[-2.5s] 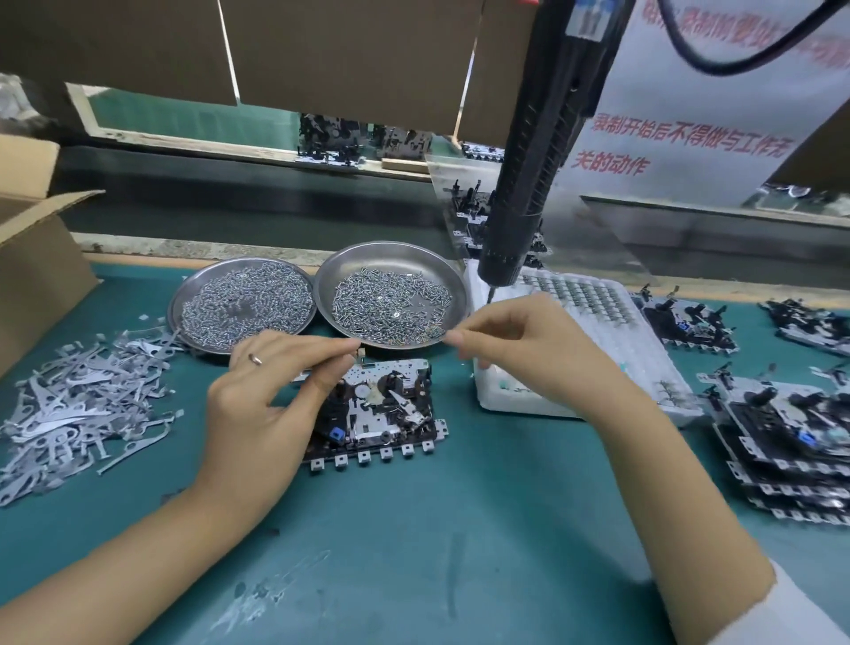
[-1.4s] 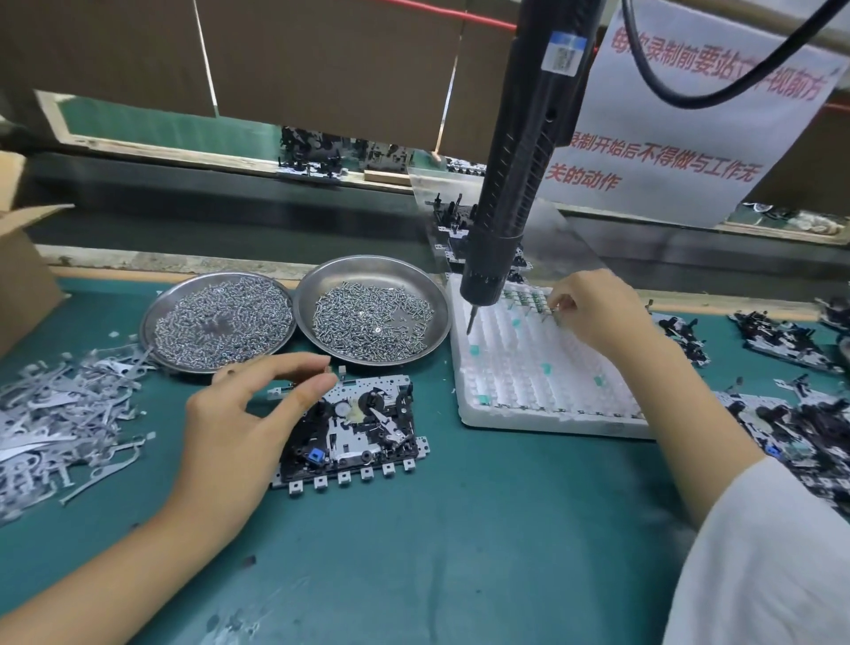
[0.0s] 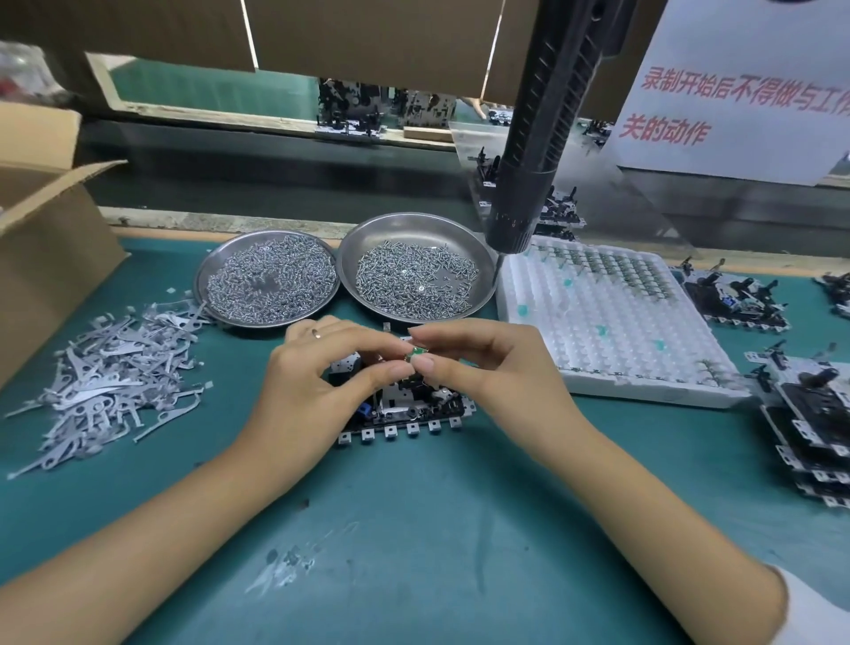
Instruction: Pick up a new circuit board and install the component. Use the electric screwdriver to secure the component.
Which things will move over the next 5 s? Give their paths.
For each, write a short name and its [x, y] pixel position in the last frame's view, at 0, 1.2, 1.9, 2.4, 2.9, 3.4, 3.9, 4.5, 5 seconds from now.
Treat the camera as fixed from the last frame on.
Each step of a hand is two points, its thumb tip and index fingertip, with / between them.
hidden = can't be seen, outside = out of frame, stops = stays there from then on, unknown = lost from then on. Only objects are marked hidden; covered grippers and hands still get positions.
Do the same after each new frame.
black electric screwdriver: [555, 86] [555, 86] [555, 86] [596, 66] [511, 113] [472, 165] [481, 168] [488, 169] [497, 168]
small green and silver component: [417, 354] [392, 400] [395, 403] [400, 404] [401, 402] [396, 406] [394, 407] [394, 406] [400, 404]
left hand: [425, 370]/[420, 348] [375, 353]/[393, 362] [403, 421]/[411, 364] [408, 419]/[409, 396] [407, 419]/[409, 394] [401, 419]/[396, 395] [401, 419]/[398, 395] [401, 419]/[395, 399] [403, 418]/[405, 392]
right hand: [413, 363]/[410, 337] [397, 409]/[392, 403] [411, 409]/[391, 398] [527, 155]/[625, 88] [442, 163]/[477, 158] [404, 216]/[436, 211] [404, 221]/[439, 218] [403, 229]/[435, 222] [423, 220]/[455, 222]

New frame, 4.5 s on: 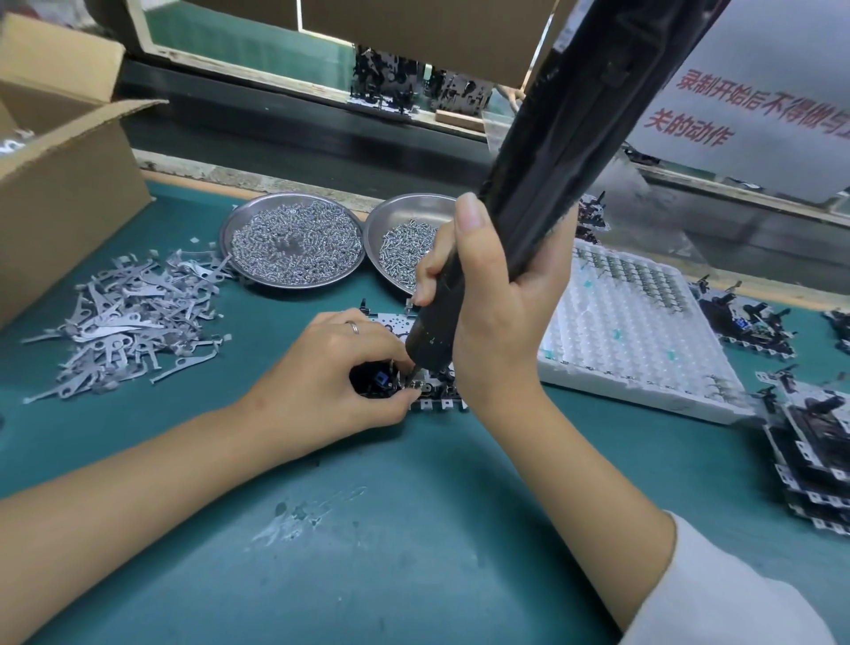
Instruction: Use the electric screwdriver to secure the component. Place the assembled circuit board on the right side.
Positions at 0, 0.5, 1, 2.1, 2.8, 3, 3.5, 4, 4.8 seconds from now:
black electric screwdriver: [558, 149] [559, 152] [652, 77] stops
black and silver circuit board: [409, 366] [409, 366] [403, 363] [752, 311] stops
black and silver circuit board: hidden hidden hidden hidden [602, 198] [602, 198] [593, 200] [570, 142] [413, 381]
left hand: [418, 393]/[412, 374] [419, 393]/[424, 368] [337, 260]/[367, 258] [435, 354]/[441, 325] [404, 310]/[413, 284] [429, 218]/[435, 202] [553, 209]/[549, 211] [481, 151]/[515, 140] [379, 405]/[364, 364]
right hand: [456, 201]/[489, 198] [475, 196]/[505, 202] [377, 347]/[417, 298] [714, 286]/[744, 275] [514, 310]/[520, 281] [470, 338]/[482, 306] [483, 336]/[498, 282] [483, 339]/[512, 269] [411, 427]/[408, 362]

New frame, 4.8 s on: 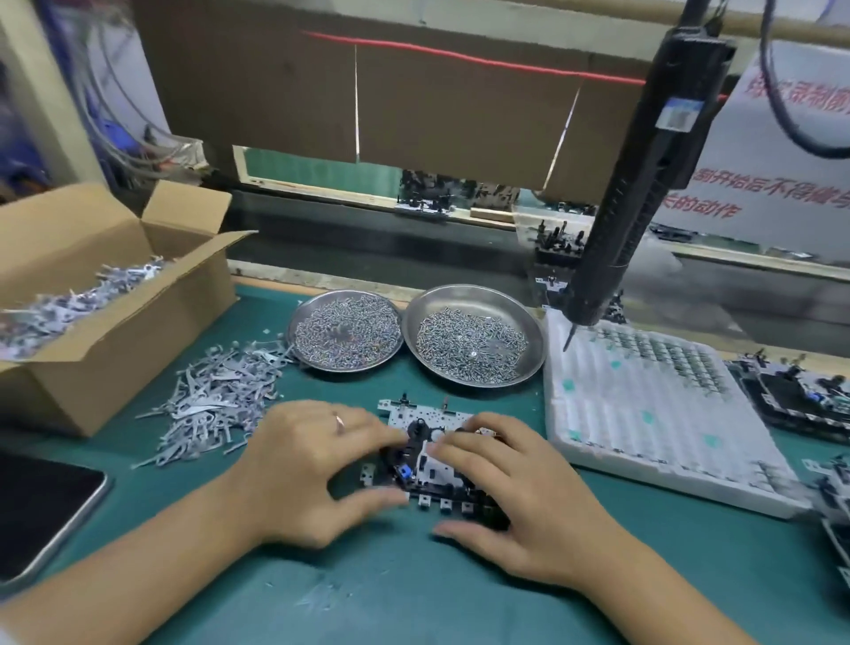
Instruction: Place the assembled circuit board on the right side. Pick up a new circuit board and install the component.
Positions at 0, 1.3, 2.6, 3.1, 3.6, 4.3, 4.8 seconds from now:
black and silver circuit board: [438, 459] [444, 434] stops
flat gray metal lever: [432, 465] [461, 424] [444, 447] stops
small metal spring: hidden hidden hidden hidden hidden [368, 329] [411, 348]
left hand: [408, 481]/[397, 441] [460, 430]/[452, 400] [442, 446]/[451, 417] [441, 444]/[448, 415] [361, 340]/[366, 319] [378, 326]/[370, 341] [413, 351]/[421, 348]
right hand: [437, 505]/[436, 441] [481, 421]/[485, 407] [462, 449]/[459, 440] [496, 415]/[483, 422] [500, 416]/[487, 421] [472, 417]/[461, 398] [500, 359]/[489, 361]

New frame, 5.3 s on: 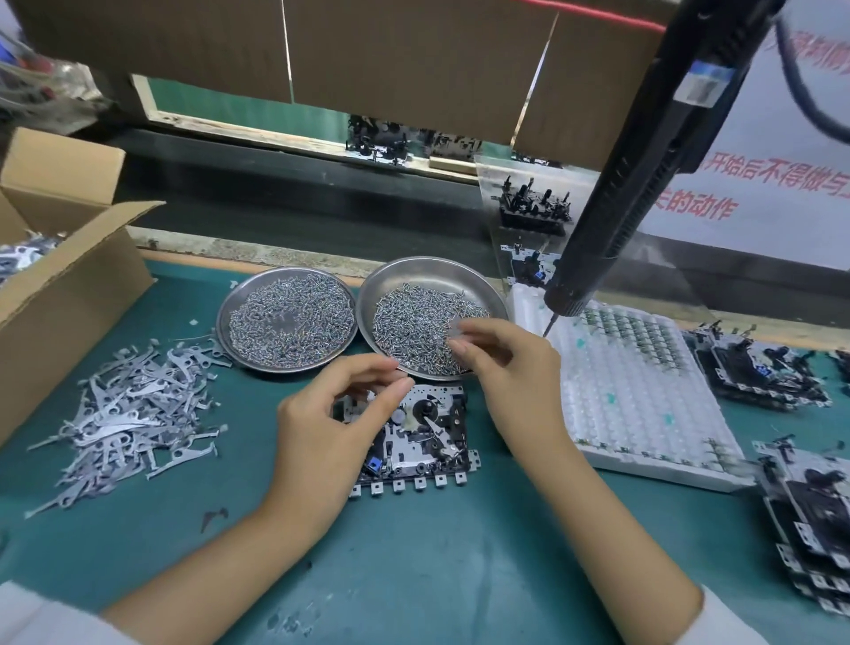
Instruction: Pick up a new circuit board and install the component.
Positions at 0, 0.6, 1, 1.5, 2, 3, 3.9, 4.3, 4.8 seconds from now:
small green and silver component: hidden hidden hidden hidden hidden [650, 349] [434, 409] [434, 408] [428, 416]
small metal spring: [405, 375] [411, 380] [410, 385] [413, 391] [391, 364] [408, 381] [426, 399] hidden hidden
small silver screw: [452, 335] [415, 375] [416, 382] [413, 385] [392, 361] [409, 379] [429, 397] hidden hidden
left hand: [410, 384]/[403, 363] [418, 395]/[406, 367] [413, 393]/[404, 364] [420, 405]/[421, 372] [386, 374]/[392, 358] [405, 393]/[411, 368] [421, 408]/[434, 384] [423, 418]/[433, 398] [428, 416]/[427, 379]
right hand: [452, 343]/[448, 328] [425, 380]/[416, 379] [425, 383]/[415, 388] [419, 394]/[420, 367] [670, 354]/[648, 339] [696, 366]/[644, 332] [434, 427]/[433, 385] [437, 418]/[433, 393] [430, 422]/[422, 398]

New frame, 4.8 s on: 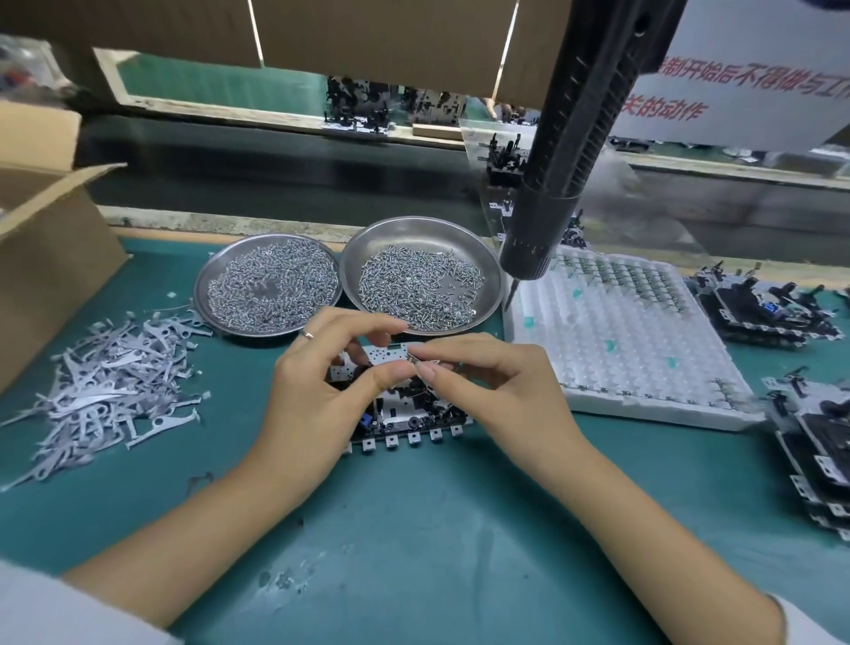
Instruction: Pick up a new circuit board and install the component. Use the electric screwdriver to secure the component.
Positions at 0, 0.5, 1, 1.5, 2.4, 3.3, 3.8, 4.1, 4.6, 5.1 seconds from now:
black electric screwdriver: [584, 96] [584, 96] [584, 96] [584, 96] [532, 134] [531, 160] [532, 162] [576, 161] [553, 129] [610, 67]
small green and silver component: [416, 364] [394, 407] [390, 417] [401, 416] [398, 415] [398, 419] [397, 417] [396, 416] [394, 411] hidden
left hand: [415, 362]/[411, 323] [370, 362]/[385, 344] [397, 431]/[406, 381] [404, 429]/[408, 394] [406, 428]/[415, 402] [403, 428]/[400, 404] [402, 426]/[399, 407] [403, 427]/[409, 402] [409, 416]/[411, 379] [308, 318]/[336, 302]
right hand: [419, 371]/[408, 345] [401, 413]/[391, 401] [406, 424]/[388, 417] [422, 399]/[401, 389] [423, 200]/[472, 176] [407, 251]/[449, 240] [401, 256]/[445, 250] [441, 234]/[485, 210] [494, 262]/[537, 215] [304, 425]/[362, 312]

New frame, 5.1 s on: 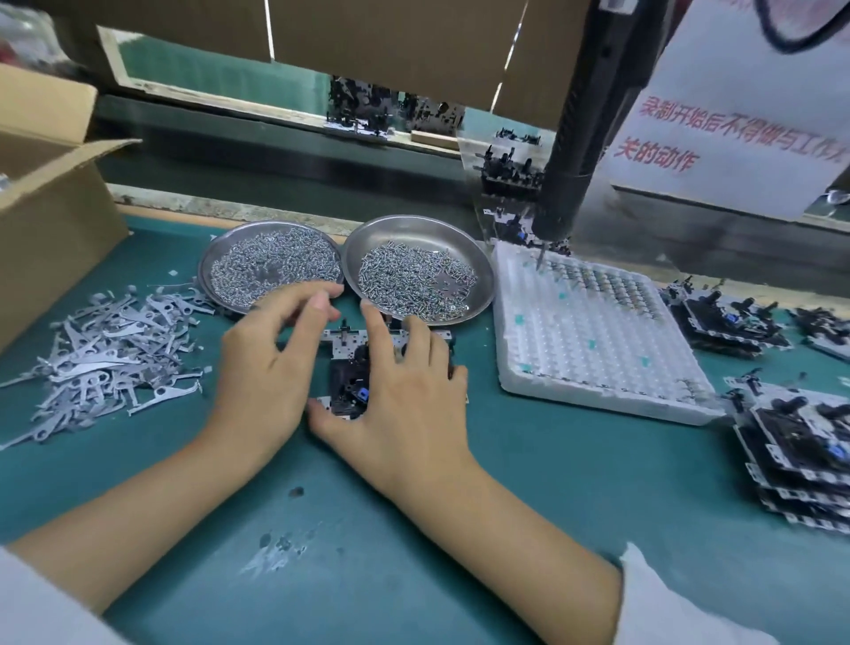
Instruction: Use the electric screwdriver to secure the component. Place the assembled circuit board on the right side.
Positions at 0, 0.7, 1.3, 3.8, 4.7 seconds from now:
black and silver circuit board: [385, 372] [716, 303] [733, 309] [751, 300] [751, 300]
black and silver circuit board: hidden hidden hidden [470, 166] [375, 405]
left hand: [319, 297]/[345, 284] [359, 332]/[384, 321] [370, 335]/[390, 329] [463, 135]/[448, 130] [283, 347]/[285, 352]
right hand: [305, 402]/[365, 298] [649, 305]/[678, 248] [683, 299]/[694, 269] [458, 345]/[472, 293] [390, 446]/[391, 362]

